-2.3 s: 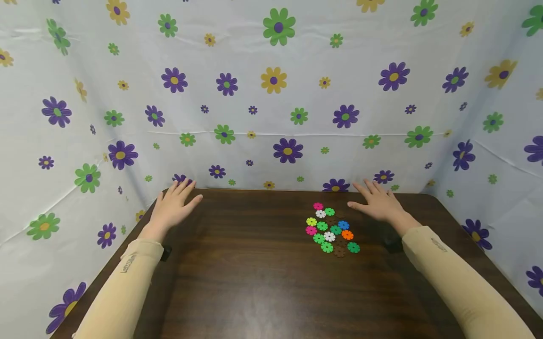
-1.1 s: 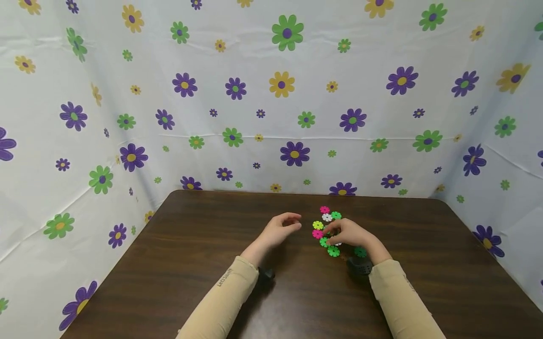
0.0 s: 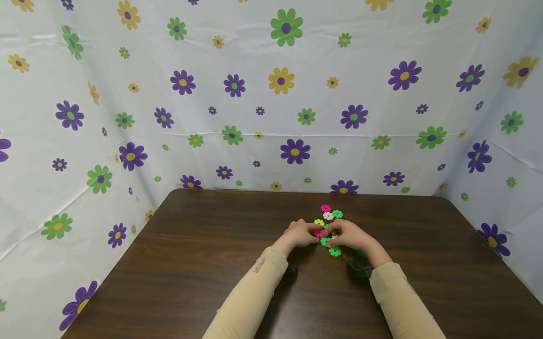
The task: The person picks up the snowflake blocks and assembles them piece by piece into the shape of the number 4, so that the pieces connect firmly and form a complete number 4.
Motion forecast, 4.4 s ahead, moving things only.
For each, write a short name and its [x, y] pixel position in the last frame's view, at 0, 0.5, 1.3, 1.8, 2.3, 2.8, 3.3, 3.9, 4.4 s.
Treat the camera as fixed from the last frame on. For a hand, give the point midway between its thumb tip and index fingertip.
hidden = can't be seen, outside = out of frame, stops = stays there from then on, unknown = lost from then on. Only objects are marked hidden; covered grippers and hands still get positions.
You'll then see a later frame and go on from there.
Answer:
pink snowflake block: [320, 233] [318, 233] [317, 234] [313, 234] [309, 231] [292, 208] [285, 206] [289, 207] [293, 211]
green snowflake block: [326, 242] [326, 242] [326, 242] [326, 242] [330, 238] [324, 214] [310, 207] [304, 209] [303, 210]
left hand: [321, 235] [320, 235] [319, 235] [313, 237] [310, 235] [296, 214] [285, 211] [286, 214] [290, 215]
right hand: [326, 242] [325, 242] [326, 243] [327, 242] [330, 238] [326, 213] [310, 205] [306, 209] [305, 210]

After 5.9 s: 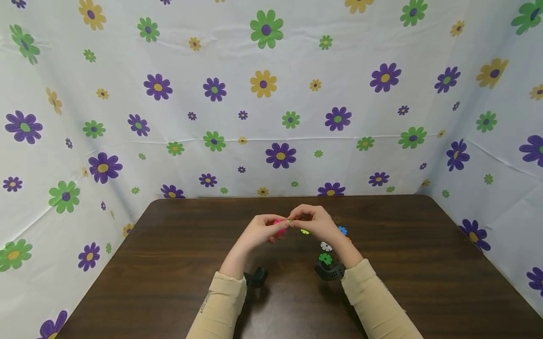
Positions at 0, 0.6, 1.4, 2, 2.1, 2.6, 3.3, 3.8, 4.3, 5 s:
pink snowflake block: [279, 228] [274, 225] [270, 221] stops
green snowflake block: [288, 220] [284, 217] [279, 214] [278, 214] [278, 214] [278, 214] [281, 214] [282, 215] stops
yellow snowflake block: [305, 230] [305, 230] [305, 230] [306, 233] [306, 233] [305, 231] [297, 208] [292, 211] stops
left hand: [288, 225] [283, 221] [279, 217] [278, 216] [278, 217] [278, 217] [281, 218] [282, 218] [283, 219] [285, 221]
right hand: [290, 223] [299, 219] [305, 230] [305, 236] [305, 235] [305, 230] [298, 205] [293, 209] stops

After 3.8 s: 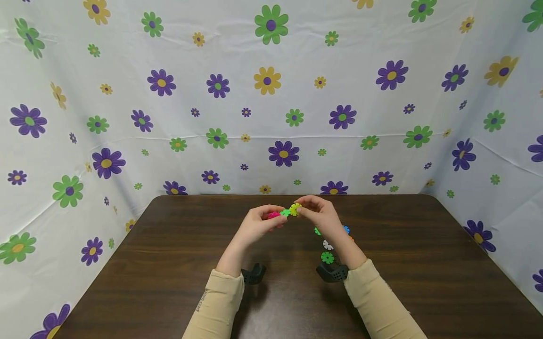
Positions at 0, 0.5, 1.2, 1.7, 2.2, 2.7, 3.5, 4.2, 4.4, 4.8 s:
pink snowflake block: [272, 216] [273, 216] [275, 217] [275, 224] [274, 231] stops
green snowflake block: [318, 231] [318, 231] [318, 231] [318, 231] [318, 231] [318, 231] [316, 225] [305, 210] [302, 209] [300, 209]
right hand: [296, 207] [295, 208] [294, 209] [292, 211] [314, 221] [319, 230] [317, 224] [306, 207] stops

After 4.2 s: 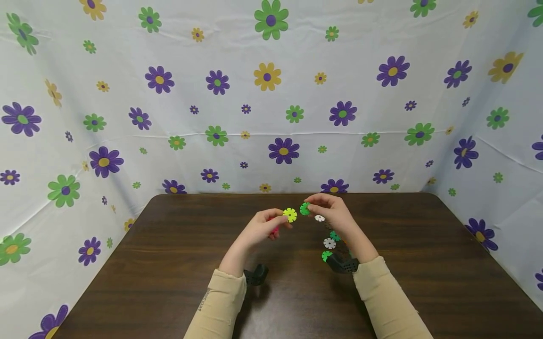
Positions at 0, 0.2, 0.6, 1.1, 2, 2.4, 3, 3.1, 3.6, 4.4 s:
yellow snowflake block: [290, 215] [290, 215] [290, 214] [290, 213] [291, 216] [289, 223] stops
green snowflake block: [305, 209] [303, 208] [301, 208] [298, 208] [298, 210] [295, 215] stops
right hand: [307, 205] [305, 206] [304, 206] [301, 206] [300, 208] [297, 212] [309, 206] [315, 207] [328, 225] [327, 242]

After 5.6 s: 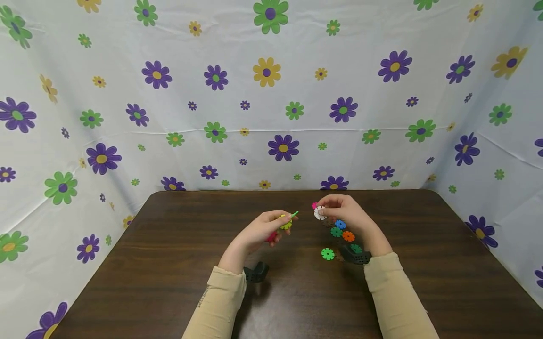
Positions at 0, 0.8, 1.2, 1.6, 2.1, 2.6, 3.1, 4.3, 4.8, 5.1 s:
pink snowflake block: [271, 237] [271, 236] [271, 236] [270, 237] [268, 240] [268, 244] [267, 247] [261, 243] stops
yellow snowflake block: [286, 222] [284, 221] [283, 220] [284, 220] [283, 223] [282, 226] [284, 235] [276, 231] stops
white snowflake block: [320, 213] [302, 207] [303, 209] [303, 211] [301, 214] [298, 219] [297, 221] [289, 216] stops
right hand: [318, 212] [304, 208] [304, 210] [304, 212] [303, 216] [302, 220] [299, 222] [325, 253] [327, 258] [327, 250]

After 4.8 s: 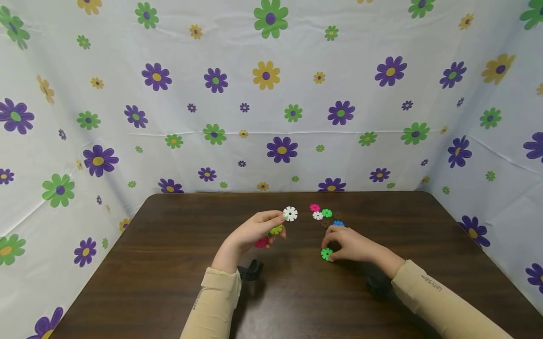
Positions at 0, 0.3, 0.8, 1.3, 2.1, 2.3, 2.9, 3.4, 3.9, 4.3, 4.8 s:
green snowflake block: [327, 254] [326, 250] [312, 212] [304, 213] [301, 217] [301, 216] [302, 211] stops
right hand: [326, 257] [327, 250] [314, 212] [305, 212] [302, 218] [303, 216] [315, 205] [314, 213] [319, 218] stops

